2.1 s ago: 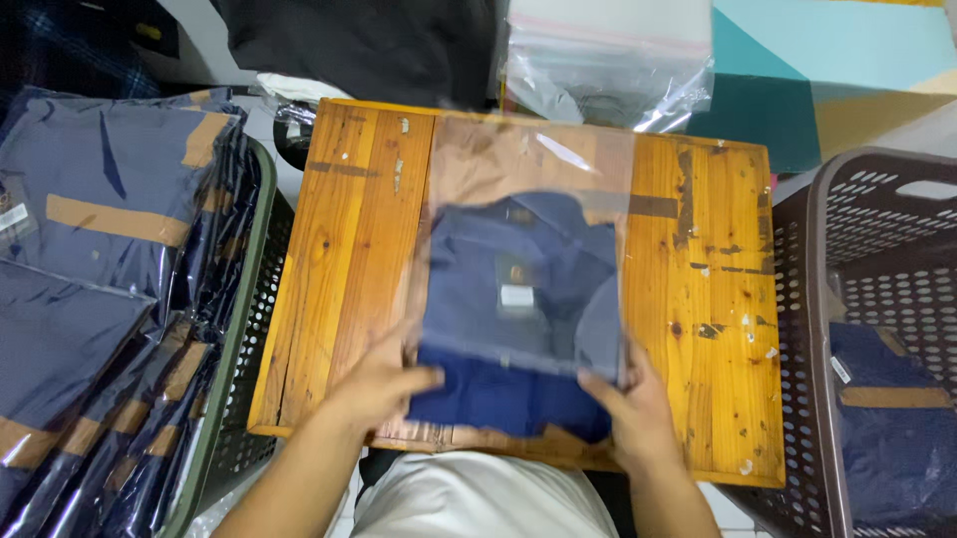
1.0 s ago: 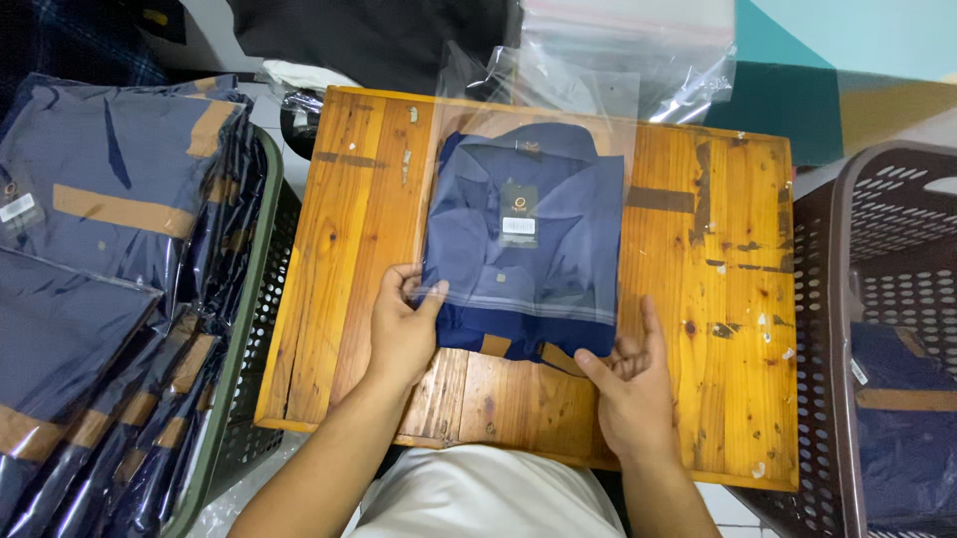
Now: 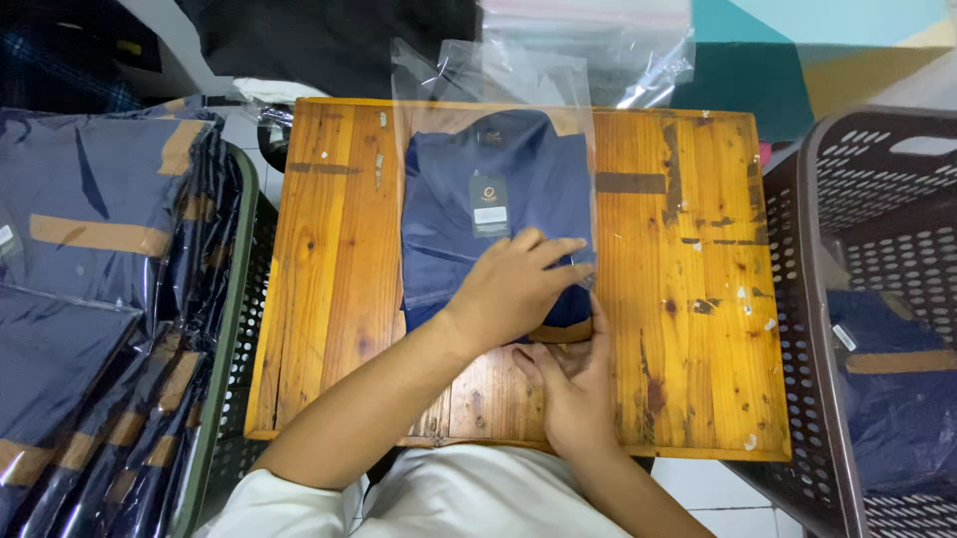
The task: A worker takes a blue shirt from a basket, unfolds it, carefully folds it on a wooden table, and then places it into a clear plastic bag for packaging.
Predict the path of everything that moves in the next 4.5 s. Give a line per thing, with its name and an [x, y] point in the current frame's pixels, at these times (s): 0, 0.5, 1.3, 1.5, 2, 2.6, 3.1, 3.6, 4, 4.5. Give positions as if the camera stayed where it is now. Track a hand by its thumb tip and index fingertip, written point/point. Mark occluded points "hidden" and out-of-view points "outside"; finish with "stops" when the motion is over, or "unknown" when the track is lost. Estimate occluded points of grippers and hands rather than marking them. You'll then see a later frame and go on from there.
folded blue shirt: [498, 224] [493, 216] [494, 196] [501, 191] [498, 183] [480, 148] [476, 136] [501, 216] [495, 211] [491, 190]
clear plastic bag: [495, 176] [493, 173] [493, 145] [498, 145] [498, 140] [484, 144] [485, 146] [504, 232] [503, 228] [497, 211]
left hand: [550, 277]/[587, 268] [580, 277]/[586, 274] [559, 285]/[574, 267] [455, 196]/[440, 157] [415, 203]/[401, 206] [426, 221]/[414, 202] [435, 241]/[417, 200] [441, 288]/[443, 285] [465, 314]/[417, 253] [448, 289]/[416, 241]
right hand: [539, 346]/[587, 298] [515, 294]/[521, 284] [505, 299]/[510, 273] [502, 298]/[505, 243] [514, 282]/[513, 245] [497, 239]/[494, 197] [495, 210]/[500, 166] [495, 318]/[523, 266] [504, 315]/[542, 240] [507, 283]/[524, 226]

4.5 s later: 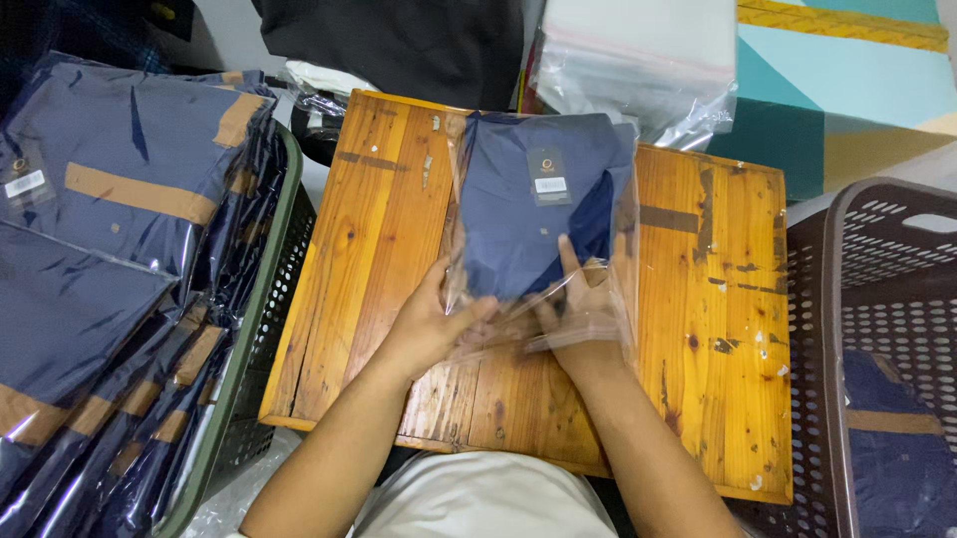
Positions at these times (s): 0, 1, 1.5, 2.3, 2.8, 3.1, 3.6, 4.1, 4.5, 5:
folded blue shirt: [541, 206] [552, 216] [551, 217] [552, 221] [554, 216] [557, 214] [558, 211] [552, 252] stops
clear plastic bag: [541, 227] [552, 241] [550, 238] [552, 240] [554, 235] [557, 234] [557, 235] [553, 280] stops
left hand: [493, 297]/[459, 246] [468, 280]/[460, 259] [478, 278]/[462, 265] [562, 335]/[609, 314] [606, 364]/[638, 360] [609, 361]/[630, 304] [518, 252]/[512, 195] [508, 240]/[503, 200] [448, 174]/[446, 169] [470, 170]/[452, 156]
right hand: [535, 298]/[562, 245] [553, 360]/[563, 316] [548, 346]/[611, 276] [561, 326]/[562, 279] [560, 313]/[569, 268] [560, 319]/[565, 268] [585, 430]/[590, 371] [616, 260]/[653, 218] [649, 263]/[654, 264] [649, 307]/[647, 315]

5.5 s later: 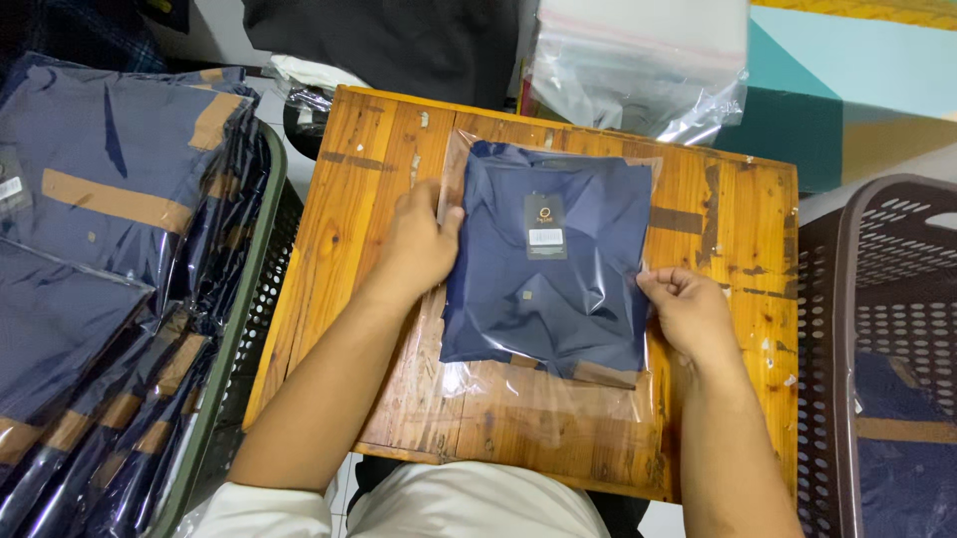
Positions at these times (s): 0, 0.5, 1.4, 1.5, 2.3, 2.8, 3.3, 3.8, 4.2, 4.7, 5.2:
folded blue shirt: [549, 262] [550, 260] [546, 255] [543, 259] [543, 266] [539, 264] [539, 264] [540, 258] [544, 219] [544, 219] [545, 234]
clear plastic bag: [546, 288] [549, 286] [543, 283] [539, 287] [540, 294] [534, 291] [534, 291] [538, 278] [544, 237] [543, 243] [542, 260]
left hand: [459, 207]/[439, 189] [448, 232]/[451, 237] [465, 219]/[458, 211] [463, 235]/[436, 205] [533, 249]/[520, 196] [546, 224]/[546, 178] [498, 218]/[503, 171] [484, 376]/[492, 300] [492, 324]/[491, 273] [426, 340]/[427, 265] [463, 319]/[429, 290]
right hand: [640, 284]/[639, 285] [642, 262]/[636, 264] [665, 266]/[657, 267] [650, 276]/[670, 262] [597, 257]/[610, 231] [544, 221]/[559, 183] [593, 231]/[620, 182] [554, 385]/[570, 323] [563, 331]/[591, 277] [638, 376]/[662, 306] [624, 333]/[664, 307]

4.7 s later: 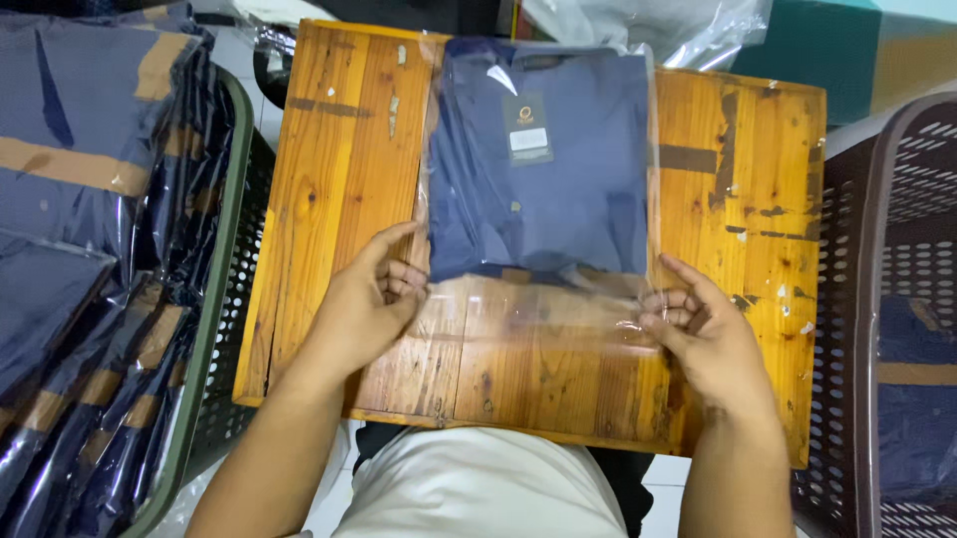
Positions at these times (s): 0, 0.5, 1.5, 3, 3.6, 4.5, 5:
folded blue shirt: [538, 164] [540, 181] [517, 223] [543, 215] [536, 223] stops
clear plastic bag: [538, 191] [538, 210] [528, 245] [568, 218] [562, 226] [561, 222] [556, 220]
left hand: [416, 302]/[411, 221] [454, 278]/[416, 248] [579, 235]/[543, 190] [436, 220]/[393, 167] [451, 191]/[399, 151] [425, 189]/[412, 155] [436, 176]/[429, 140]
right hand: [642, 329]/[669, 254] [628, 285]/[671, 255] [627, 224]/[570, 213] [691, 242]/[760, 216] [722, 232]/[673, 218] [657, 218]/[660, 227] [624, 218]/[653, 207]

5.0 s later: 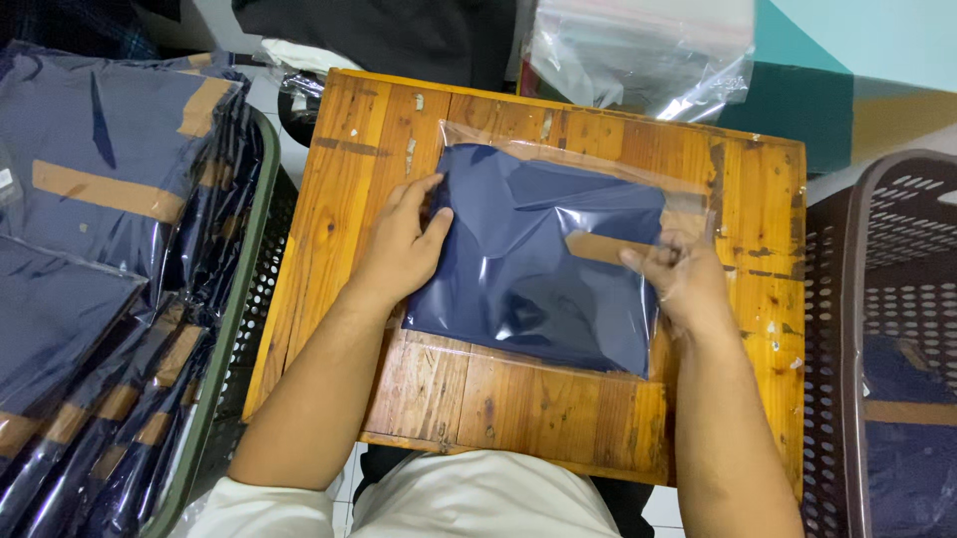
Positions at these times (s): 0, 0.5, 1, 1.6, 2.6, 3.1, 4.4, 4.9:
clear plastic bag: [558, 254] [562, 252] [558, 261] [561, 261] [560, 273] stops
left hand: [447, 211]/[442, 178] [518, 280]/[507, 215] [594, 335]/[592, 246] [590, 311]/[593, 235] [556, 247]/[559, 192] [565, 253]/[558, 194] [683, 186]/[691, 196] [683, 201]/[694, 206]
right hand: [621, 254]/[648, 245] [639, 264]/[663, 222] [665, 202]/[659, 226] [668, 220]/[680, 186] [531, 300]/[580, 241] [718, 222]/[742, 197] [691, 204]/[700, 198] [690, 209]/[696, 204]

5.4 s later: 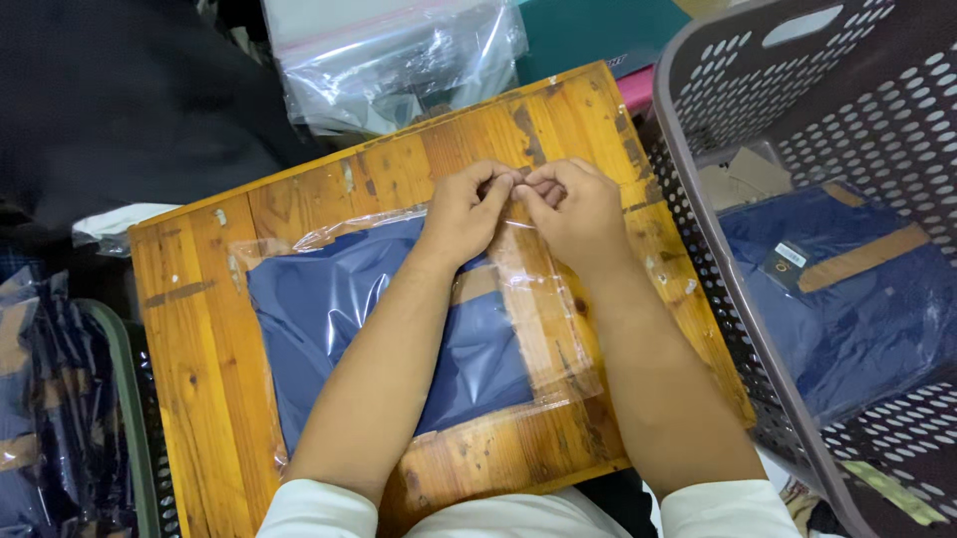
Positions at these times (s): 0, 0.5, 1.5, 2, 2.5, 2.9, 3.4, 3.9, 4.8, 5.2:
clear plastic bag: [416, 321] [411, 328] [413, 325] [412, 325] [413, 336] [416, 341] [419, 335] [415, 339] [413, 344] [423, 336]
thin adhesive backing strip: hidden hidden hidden [619, 260] [889, 266] hidden hidden hidden hidden hidden
left hand: [508, 174]/[522, 181] [513, 191]/[526, 188] [503, 188]/[526, 181] [515, 173]/[517, 182] [533, 186]/[519, 174] [491, 220]/[515, 205] [500, 311]/[496, 304] [506, 310]/[490, 305] [497, 279]/[508, 241] [366, 223]/[358, 222]
right hand: [526, 192]/[530, 183] [530, 188]/[530, 188] [522, 188]/[532, 187] [743, 132]/[719, 136] outside/[909, 373] [648, 374]/[644, 395] [698, 474]/[655, 451] [622, 408]/[602, 361] [557, 282]/[578, 266] [466, 418]/[469, 384]

